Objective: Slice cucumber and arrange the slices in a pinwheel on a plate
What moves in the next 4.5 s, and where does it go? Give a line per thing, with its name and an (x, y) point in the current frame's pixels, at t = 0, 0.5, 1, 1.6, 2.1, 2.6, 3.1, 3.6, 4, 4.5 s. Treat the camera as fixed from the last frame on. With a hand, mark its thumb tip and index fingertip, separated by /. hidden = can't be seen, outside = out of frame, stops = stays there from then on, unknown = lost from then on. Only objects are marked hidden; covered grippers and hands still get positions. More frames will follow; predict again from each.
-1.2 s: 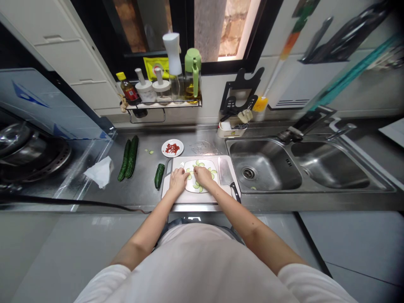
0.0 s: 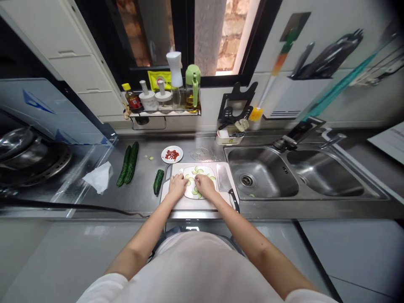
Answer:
small red chili slice: hidden hidden hidden hidden (171, 155) (180, 159) (191, 162) (196, 164) (200, 169) (198, 171)
left hand: (186, 182)/(189, 183) (176, 171)/(179, 168) (172, 157)/(173, 156) (172, 154)/(172, 156) (172, 155)/(172, 157) (181, 159)/(181, 160) (191, 164)/(190, 162) (194, 167)/(195, 163) (192, 169)/(192, 165) (196, 170)/(195, 168)
right hand: (197, 179)/(195, 180) (207, 182)/(205, 184) (213, 184)/(211, 186) (216, 185)/(214, 188) (215, 185)/(213, 187) (211, 176)/(209, 178) (200, 165)/(198, 165) (197, 166)/(196, 166) (201, 169)/(200, 170) (200, 170)/(199, 172)

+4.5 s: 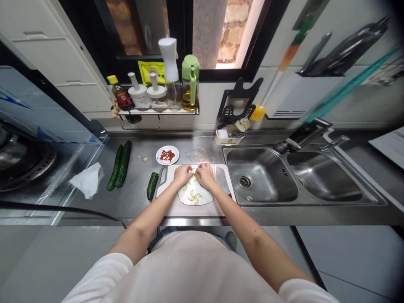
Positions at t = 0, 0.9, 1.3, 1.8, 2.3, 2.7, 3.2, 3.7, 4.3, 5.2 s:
small red chili slice: hidden hidden hidden hidden hidden hidden hidden (168, 156) (183, 160) (203, 175)
left hand: (192, 173)/(192, 171) (193, 173)/(192, 171) (193, 173)/(192, 171) (191, 171)/(190, 170) (173, 165)/(173, 164) (163, 157)/(163, 157) (166, 156)/(166, 156) (167, 155)/(167, 156) (185, 161)/(183, 158) (204, 178)/(200, 172)
right hand: (196, 173)/(196, 174) (197, 173)/(197, 173) (196, 173)/(197, 174) (199, 173)/(200, 173) (209, 185)/(207, 186) (210, 189)/(208, 190) (211, 189)/(208, 190) (210, 188)/(208, 189) (210, 184)/(208, 186) (203, 176)/(205, 177)

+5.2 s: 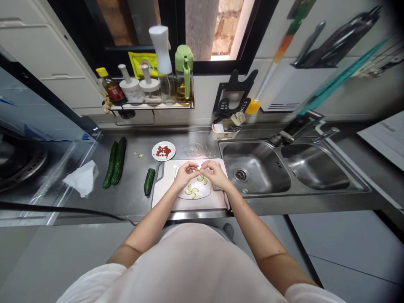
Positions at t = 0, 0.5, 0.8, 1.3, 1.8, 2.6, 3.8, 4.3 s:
small red chili slice: (199, 169) (205, 173) (204, 177) stops
left hand: (201, 172)/(197, 167) (197, 175)/(196, 171) (197, 176)/(198, 173) (200, 176)/(202, 174) (201, 176)/(203, 175) (201, 176)/(202, 175) (183, 168)/(184, 166) (159, 157)/(160, 155)
right hand: (200, 170)/(202, 172) (206, 173)/(205, 175) (206, 175)/(205, 177) (205, 176)/(204, 177) (205, 176)/(204, 178) (206, 176)/(204, 175) (207, 180)/(205, 179) (207, 186)/(205, 185)

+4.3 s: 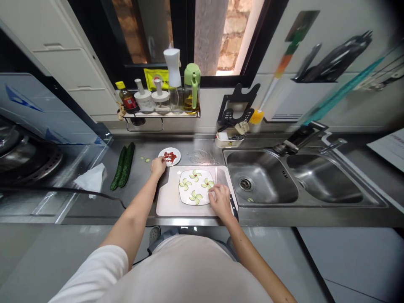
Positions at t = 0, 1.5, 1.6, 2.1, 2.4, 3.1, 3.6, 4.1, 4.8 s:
small red chili slice: hidden (167, 158) (168, 157) (179, 160) (189, 167) (196, 182) (197, 191) (195, 195) (195, 195)
left hand: (165, 162)/(166, 160) (168, 157)/(168, 157) (169, 157)/(169, 157) (180, 159)/(179, 158) (189, 167)/(188, 167) (197, 184)/(195, 180) (191, 186)/(192, 182) (192, 193)/(193, 191) (193, 195)/(194, 193)
right hand: (211, 193)/(209, 191) (212, 191)/(209, 190) (211, 191)/(208, 191) (209, 189)/(206, 189) (204, 180)/(201, 180) (198, 184)/(196, 184) (198, 190)/(197, 191) (198, 195)/(197, 196) (197, 195)/(196, 197)

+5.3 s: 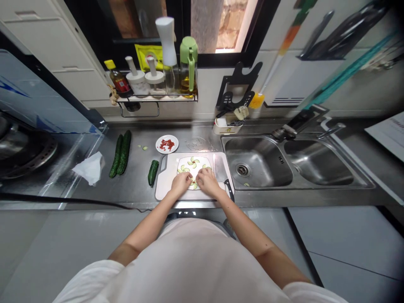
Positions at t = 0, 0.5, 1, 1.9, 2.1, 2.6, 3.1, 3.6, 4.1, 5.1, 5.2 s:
small red chili slice: hidden hidden hidden hidden hidden hidden hidden hidden (163, 148) (172, 150) (175, 151)
left hand: (191, 179)/(192, 178) (192, 181)/(193, 179) (192, 181)/(193, 179) (165, 152)/(165, 150) (162, 148)/(163, 146) (164, 147)/(164, 146) (163, 146)/(163, 146) (163, 145)/(162, 145) (162, 149)/(164, 149) (173, 151)/(174, 149) (174, 152)/(175, 150)
right hand: (198, 179)/(197, 181) (196, 180)/(195, 182) (196, 181)/(195, 181) (205, 178)/(203, 180) (206, 178)/(204, 180) (201, 180)/(199, 182) (202, 179)/(199, 180) (199, 177)/(197, 178) (199, 179)/(197, 180) (196, 172)/(193, 173) (195, 169)/(192, 171)

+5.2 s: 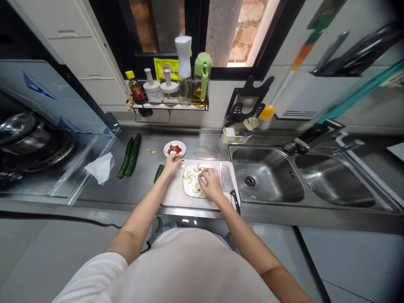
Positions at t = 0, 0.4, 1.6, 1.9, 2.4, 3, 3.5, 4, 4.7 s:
small red chili slice: (182, 157) (186, 164) (191, 169) (193, 168) (189, 175) stops
left hand: (181, 159)/(182, 156) (186, 165)/(187, 162) (188, 169)/(189, 167) (182, 169)/(183, 167) (184, 173)/(184, 171) stops
right hand: (201, 177)/(198, 179) (197, 173)/(195, 173) (194, 171)/(192, 172) (195, 167)/(193, 169) (191, 174)/(190, 176) stops

